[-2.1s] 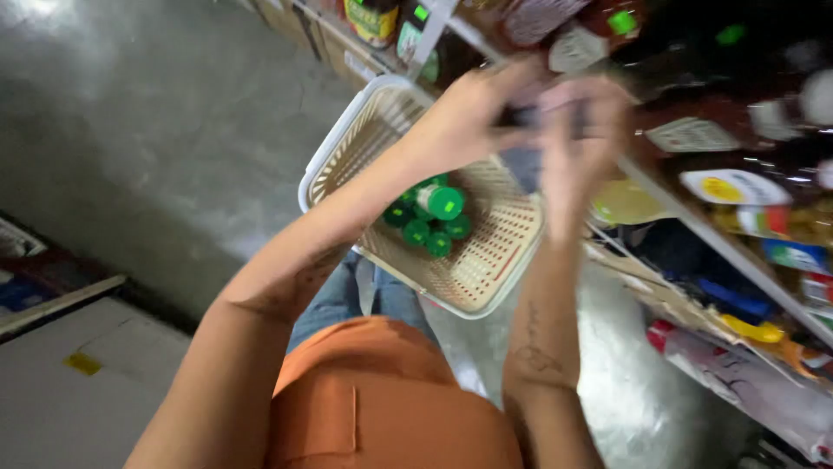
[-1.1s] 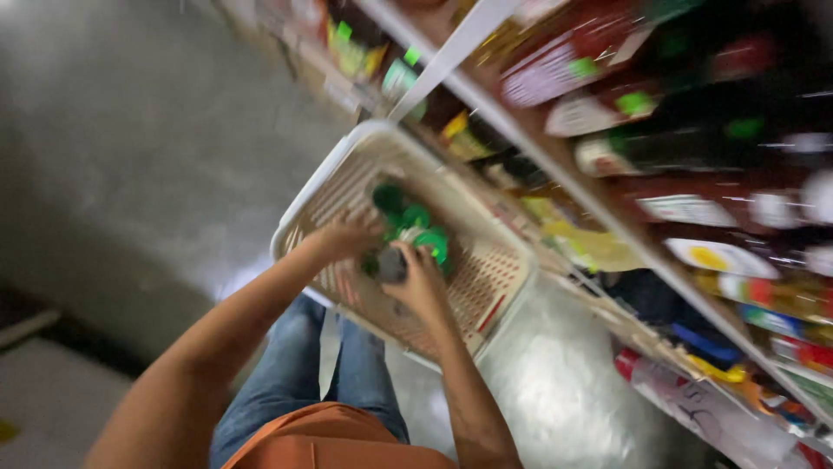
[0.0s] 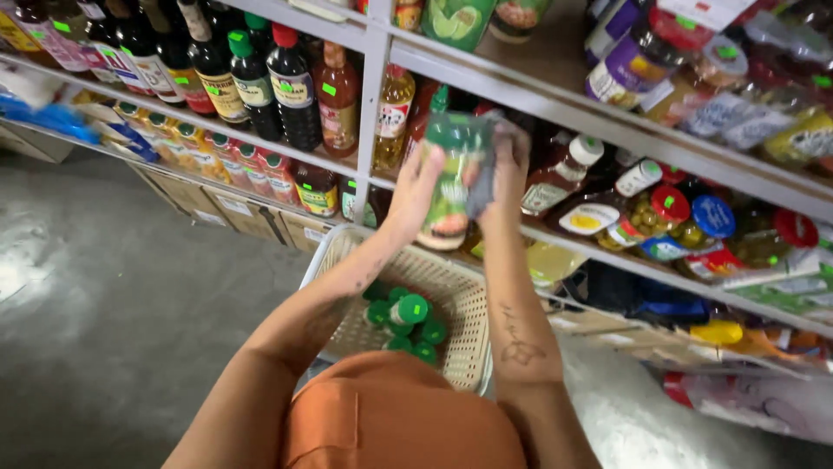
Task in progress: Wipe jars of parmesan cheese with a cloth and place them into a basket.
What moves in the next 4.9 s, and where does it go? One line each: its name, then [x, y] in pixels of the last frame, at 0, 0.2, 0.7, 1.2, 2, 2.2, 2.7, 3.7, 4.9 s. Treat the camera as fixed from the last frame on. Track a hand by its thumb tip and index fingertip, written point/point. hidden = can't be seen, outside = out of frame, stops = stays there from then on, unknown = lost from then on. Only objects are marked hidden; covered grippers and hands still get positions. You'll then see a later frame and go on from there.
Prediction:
gray cloth: [484, 176] [463, 148] [477, 181] [458, 143] [495, 168] [472, 140] [492, 181] [455, 216] [518, 173]
green-lidded parmesan jar: [450, 180] [439, 136] [436, 135] [424, 119] [454, 166] [439, 126] [466, 129] [455, 140] [460, 170]
left hand: [444, 158]/[454, 144] [434, 134]/[441, 136] [444, 130]/[440, 94] [418, 105]/[443, 115] [465, 149]/[461, 121] [454, 129]/[449, 110] [450, 130]/[429, 89] [415, 111]/[449, 103] [466, 204]/[452, 136]
right hand: [505, 143]/[496, 137] [461, 150]/[473, 139] [491, 165]/[481, 159] [448, 141]/[468, 117] [503, 132]/[496, 124] [422, 168]/[476, 123] [520, 163]/[504, 140] [490, 175]/[482, 153] [558, 142]/[535, 132]

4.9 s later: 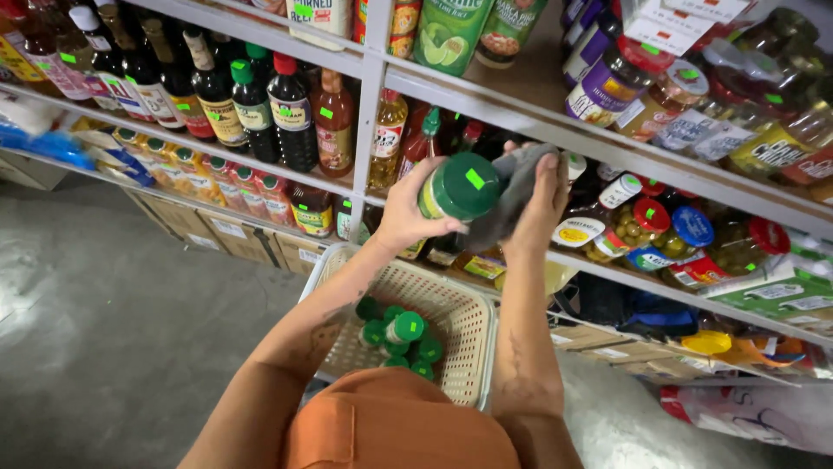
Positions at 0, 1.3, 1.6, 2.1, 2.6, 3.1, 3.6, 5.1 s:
gray cloth: [510, 193] [463, 209] [489, 204] [472, 202] [467, 184] [468, 246] [444, 262] [466, 243]
green-lidded parmesan jar: [456, 191] [427, 151] [438, 169] [453, 174] [447, 176] [454, 190] [446, 176] [446, 203]
left hand: [462, 223]/[447, 159] [387, 131]/[432, 136] [393, 137]/[437, 144] [450, 172]/[443, 154] [462, 188]/[450, 166] [447, 170]/[448, 148] [417, 163]/[430, 130] [448, 184]/[441, 161]
right hand: [547, 164]/[524, 154] [458, 206]/[483, 173] [530, 178]/[508, 184] [504, 165]/[500, 139] [440, 202]/[442, 168] [499, 175]/[492, 146] [488, 191]/[463, 174] [501, 158]/[507, 136]

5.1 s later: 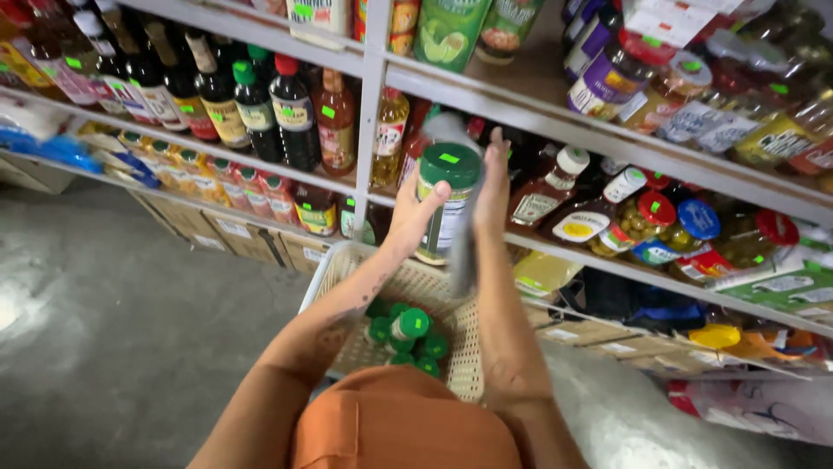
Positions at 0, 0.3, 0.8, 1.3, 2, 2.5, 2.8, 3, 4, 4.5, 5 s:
gray cloth: [463, 241] [455, 173] [429, 262] [446, 256] [463, 226] [459, 227] [451, 265] [480, 221] [443, 191] [464, 170] [497, 196]
green-lidded parmesan jar: [442, 202] [429, 165] [454, 175] [445, 192] [424, 181] [440, 191] [456, 198] [452, 195] [429, 169] [425, 166] [403, 151]
left hand: [444, 183]/[438, 160] [432, 159]/[434, 156] [442, 154]/[418, 119] [444, 171]/[445, 153] [359, 157]/[424, 148] [413, 163]/[438, 162] [447, 204]/[446, 147] [466, 223]/[439, 157] [437, 176]/[428, 161] [431, 164]/[415, 138] [400, 140]/[384, 113]
right hand: [497, 157]/[503, 135] [452, 169]/[482, 146] [485, 199]/[466, 181] [478, 173]/[468, 154] [506, 210]/[488, 203] [478, 170]/[478, 140] [483, 205]/[456, 194] [511, 189]/[499, 168] [427, 221]/[450, 198] [453, 188]/[456, 172] [507, 212]/[505, 204]

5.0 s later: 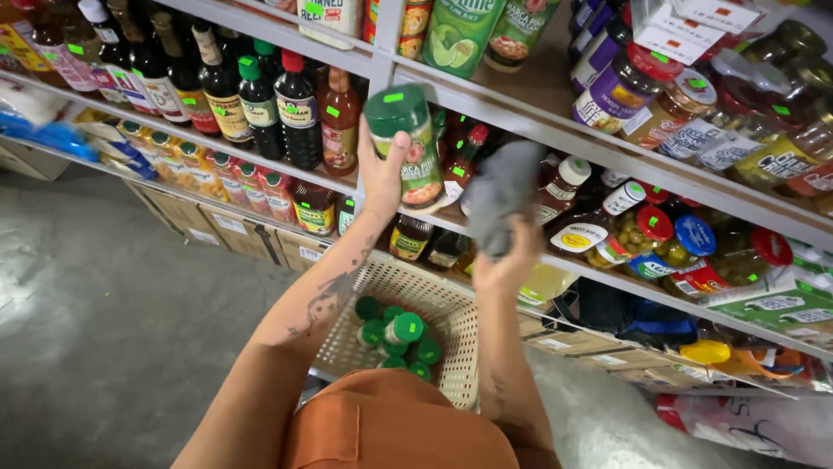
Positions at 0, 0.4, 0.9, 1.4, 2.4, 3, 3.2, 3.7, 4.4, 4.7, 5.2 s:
gray cloth: [500, 195] [484, 194] [463, 164] [472, 199] [453, 181] [475, 194] [438, 183] [471, 219] [448, 240] [470, 212] [489, 202]
green-lidded parmesan jar: [407, 147] [450, 196] [439, 179] [424, 170] [454, 217] [445, 187] [435, 156] [446, 176] [428, 169] [430, 162] [479, 150]
left hand: [405, 135]/[389, 107] [441, 172]/[439, 141] [423, 155]/[426, 138] [380, 137]/[422, 142] [464, 247]/[452, 175] [433, 162]/[428, 140] [424, 156]/[431, 141] [437, 161]/[437, 134] [372, 152]/[428, 150] [387, 154]/[430, 153] [479, 162]/[466, 102]
right hand: [510, 212]/[508, 204] [494, 173]/[477, 164] [471, 159]/[462, 148] [494, 185]/[482, 192] [454, 167]/[453, 165] [479, 171]/[484, 146] [448, 191]/[461, 162] [478, 189]/[461, 182] [476, 209]/[459, 192] [470, 213]/[475, 194] [462, 210]/[499, 156]

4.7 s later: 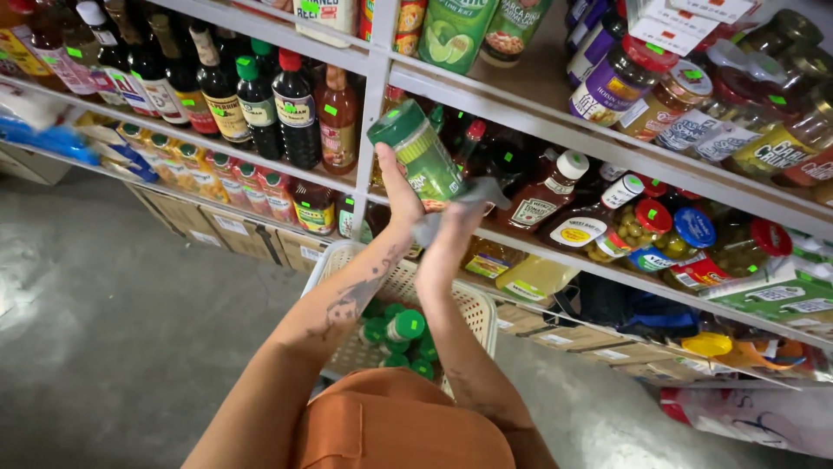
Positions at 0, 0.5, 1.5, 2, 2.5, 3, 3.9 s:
gray cloth: [462, 208] [479, 197] [523, 94] [522, 98] [519, 98] [519, 95] [512, 94]
green-lidded parmesan jar: [420, 159] [466, 145] [524, 9] [520, 5] [519, 6] [519, 6] outside
left hand: [377, 152]/[421, 150] [464, 157]/[452, 98] [492, 46]/[486, 1] [502, 54]/[475, 26] [502, 53]/[473, 35] [493, 55]/[476, 41] [497, 54]/[480, 35]
right hand: [462, 208]/[467, 190] [452, 206]/[487, 151] [490, 71]/[537, 47] [490, 76]/[541, 20] [495, 73]/[534, 22] [493, 68]/[530, 21] [492, 65]/[539, 10]

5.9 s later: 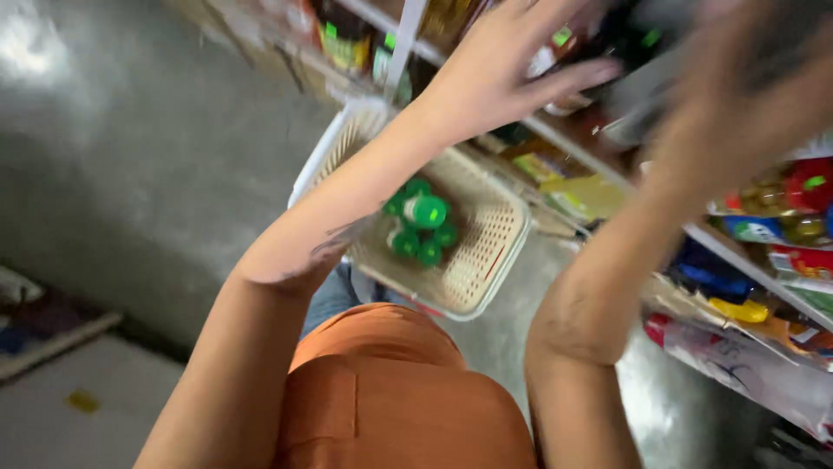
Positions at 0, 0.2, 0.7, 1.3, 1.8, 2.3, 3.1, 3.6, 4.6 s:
gray cloth: [677, 85] [447, 150] [391, 156] [407, 163] [502, 120] [593, 79] [634, 154] [603, 151] [592, 117]
green-lidded parmesan jar: hidden hidden [383, 149] [387, 152] [528, 172] [597, 246] [654, 323] [673, 336] [627, 181]
left hand: [596, 74]/[589, 24] [435, 157]/[432, 149] [382, 171]/[373, 180] [387, 201]/[388, 147] [493, 136]/[483, 62] [540, 78]/[543, 45] [563, 145]/[553, 61] [552, 205]/[572, 113] [555, 67]/[535, 40]
right hand: [641, 56]/[708, 13] [441, 141]/[449, 125] [388, 167]/[398, 152] [390, 180]/[407, 142] [509, 150]/[529, 133] [577, 88]/[610, 64] [655, 148]/[632, 114] [634, 83]/[607, 93] [551, 168]/[551, 145]

